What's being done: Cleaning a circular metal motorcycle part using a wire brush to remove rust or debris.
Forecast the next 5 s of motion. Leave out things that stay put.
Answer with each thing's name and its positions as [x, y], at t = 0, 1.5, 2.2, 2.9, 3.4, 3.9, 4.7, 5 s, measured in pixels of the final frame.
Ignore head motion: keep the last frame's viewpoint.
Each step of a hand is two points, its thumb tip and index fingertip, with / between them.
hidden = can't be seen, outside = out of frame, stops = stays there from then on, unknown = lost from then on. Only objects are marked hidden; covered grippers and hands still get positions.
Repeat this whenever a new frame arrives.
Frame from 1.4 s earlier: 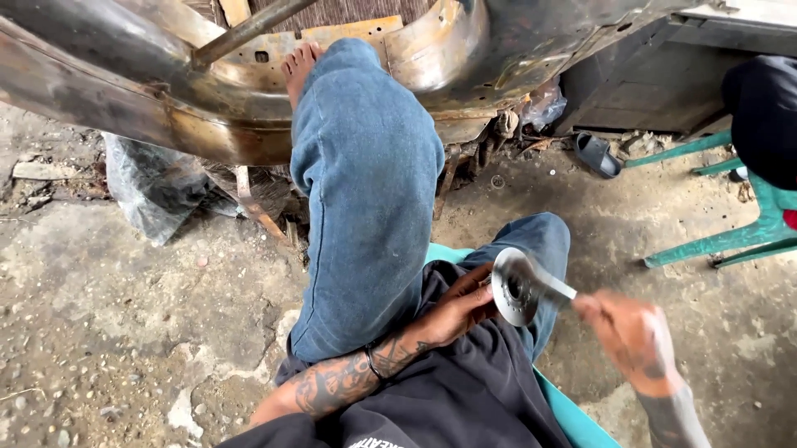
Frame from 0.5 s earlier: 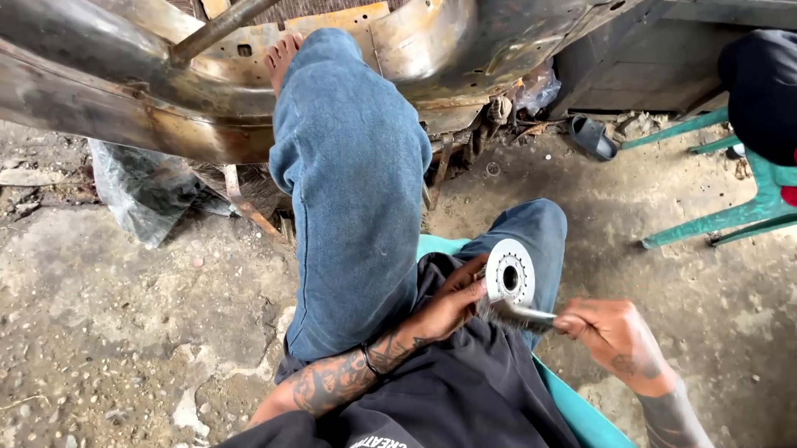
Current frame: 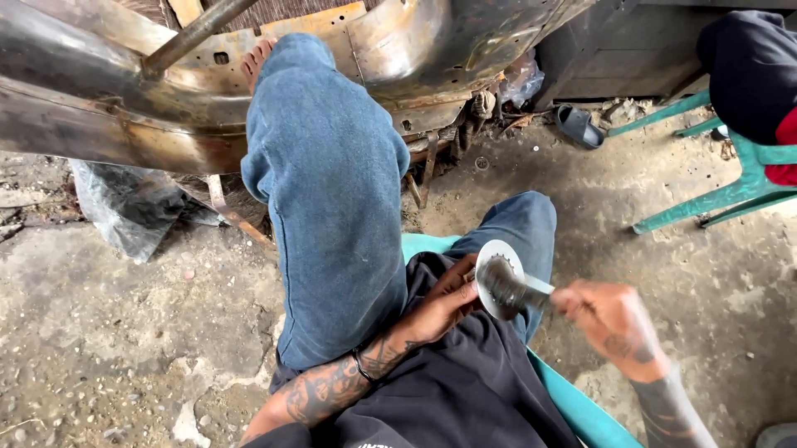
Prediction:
wire brush with red handle: [538, 287] [527, 304] [548, 267] [525, 314] [538, 282] [556, 267] [583, 247] [693, 269]
left hand: [481, 283]/[494, 266] [474, 280]/[486, 255] [476, 282]/[490, 254] [476, 276]/[490, 254] [475, 273]/[487, 244] [482, 275]/[496, 257] [484, 285]/[501, 265] [473, 283]/[490, 262]
right hand: [567, 300]/[553, 308] [551, 307]/[552, 322] [567, 280]/[576, 300] [545, 315]/[552, 329] [563, 294]/[563, 309] [579, 280]/[575, 289] [612, 263]/[597, 262] [706, 275]/[681, 303]

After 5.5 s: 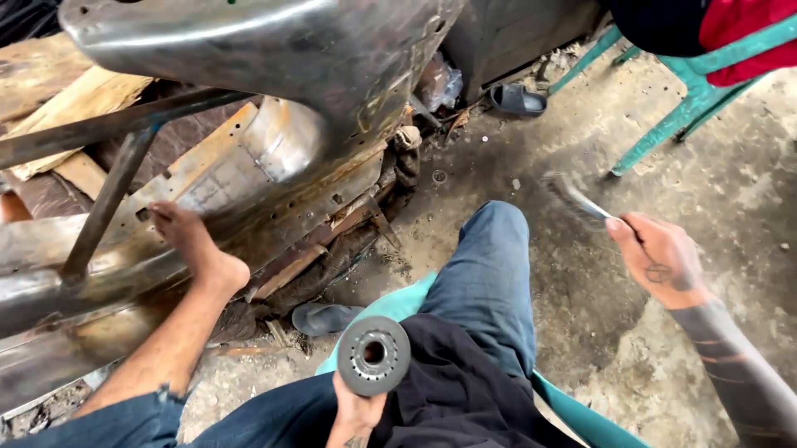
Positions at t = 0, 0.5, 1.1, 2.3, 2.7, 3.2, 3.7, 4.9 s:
round metal gear disc: [374, 355] [432, 239] [435, 299] [433, 330] [422, 337] [442, 327] [455, 341] [461, 376]
wire brush with red handle: [594, 212] [650, 249] [516, 313] [517, 309] [470, 354] [461, 387] [495, 366] [512, 320]
left hand: [365, 334]/[377, 318] [404, 260]/[410, 225] [398, 318]/[421, 255] [398, 336]/[417, 335] [395, 357]/[399, 308] [407, 333]/[418, 288] [427, 363]/[444, 319] [444, 395]/[448, 358]
right hand: [612, 222]/[625, 246] [662, 274]/[649, 287] [536, 320]/[566, 344] [532, 324]/[568, 345] [494, 357]/[513, 353] [484, 389]/[507, 383] [520, 371]/[536, 380] [536, 334]/[553, 348]

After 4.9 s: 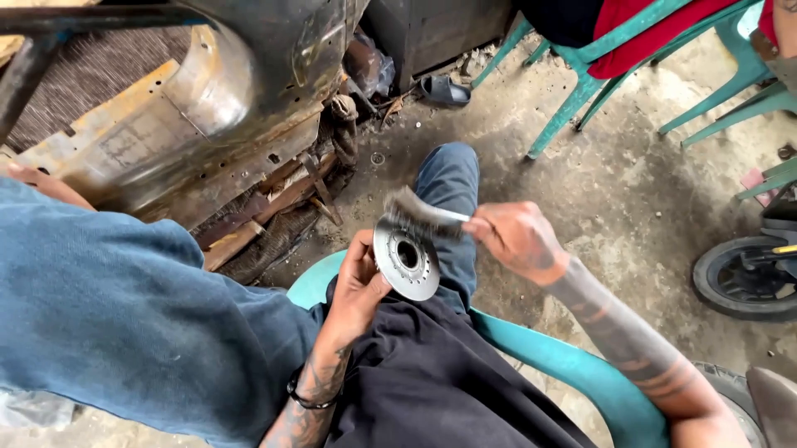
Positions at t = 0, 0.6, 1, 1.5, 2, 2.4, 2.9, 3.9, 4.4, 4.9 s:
round metal gear disc: [406, 256] [405, 249] [394, 239] [385, 242] [398, 247] [396, 257] [405, 242] [400, 253] [399, 257] [405, 256]
wire brush with red handle: [448, 218] [445, 245] [439, 249] [427, 267] [441, 252] [429, 267] [435, 261] [444, 237] [450, 232] [454, 218]
left hand: [391, 272]/[393, 246] [390, 264]/[390, 245] [380, 257]/[384, 238] [373, 254]/[373, 243] [378, 259]/[386, 242] [372, 260]/[388, 240] [380, 261]/[392, 229] [388, 270]/[381, 234] [391, 270]/[378, 242] [403, 272]/[383, 236]
right hand: [469, 223]/[485, 241] [463, 247]/[483, 262] [454, 247]/[473, 265] [443, 263]/[472, 274] [459, 253]/[477, 260] [447, 265]/[461, 262] [451, 257]/[470, 265] [460, 242]/[480, 256] [465, 238]/[485, 251] [470, 221]/[487, 239]

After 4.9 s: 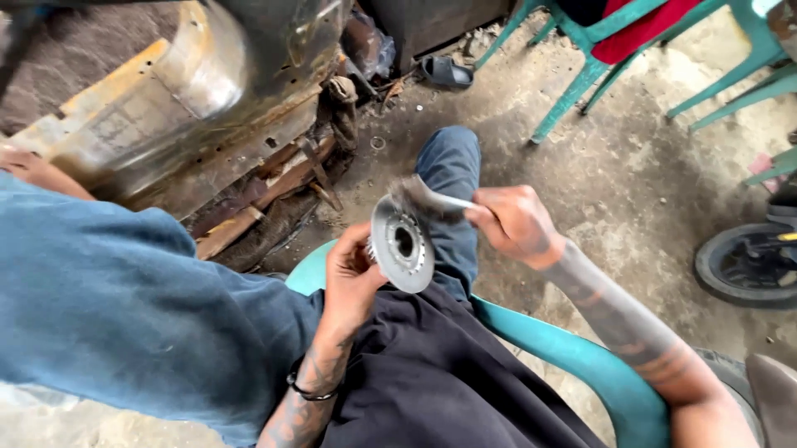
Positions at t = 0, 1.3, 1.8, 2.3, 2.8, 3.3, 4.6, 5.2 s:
round metal gear disc: [402, 243] [404, 243] [372, 236] [380, 230] [401, 238] [402, 236] hidden [337, 220]
wire brush with red handle: [453, 204] [443, 195] [416, 244] [434, 226] [437, 211] [435, 212] [103, 281] [268, 262]
left hand: [400, 259]/[379, 223] [399, 276]/[377, 219] [338, 219]/[368, 206] [355, 220]/[376, 248] [372, 224]/[393, 250] [373, 231]/[386, 207] [332, 238]/[343, 249] [312, 243]/[325, 236]
right hand: [469, 207]/[486, 226] [466, 201]/[486, 218] [439, 245]/[448, 243] [453, 231]/[476, 240] [456, 218]/[489, 236] [453, 215]/[478, 235] [175, 278]/[261, 281] [424, 289]/[421, 328]

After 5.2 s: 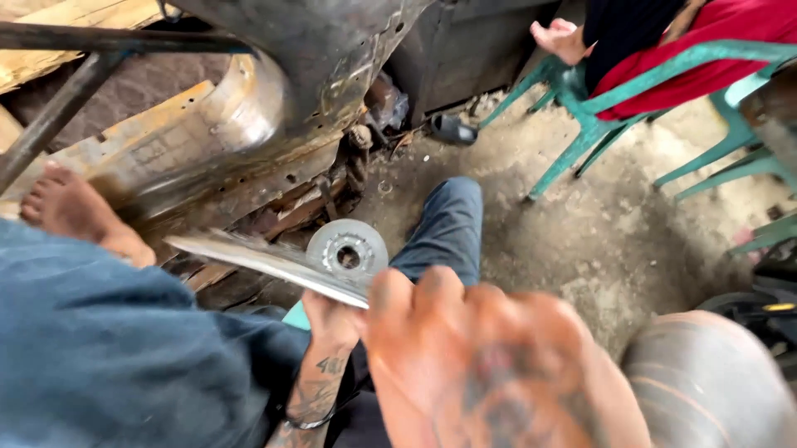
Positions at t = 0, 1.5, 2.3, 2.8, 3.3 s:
round metal gear disc: [347, 255] [395, 270] [340, 305] [245, 233] [219, 272]
wire brush with red handle: [311, 279] [448, 232] [508, 191] [579, 64] [466, 29]
left hand: [321, 275]/[334, 269] [375, 254]/[396, 251] [293, 274]/[318, 253] [229, 233]/[244, 205] [212, 267]/[220, 255]
right hand: [447, 313]/[443, 348] [467, 246]/[470, 275] [512, 212]/[486, 229] [585, 44]/[564, 66] [480, 6]/[479, 21]

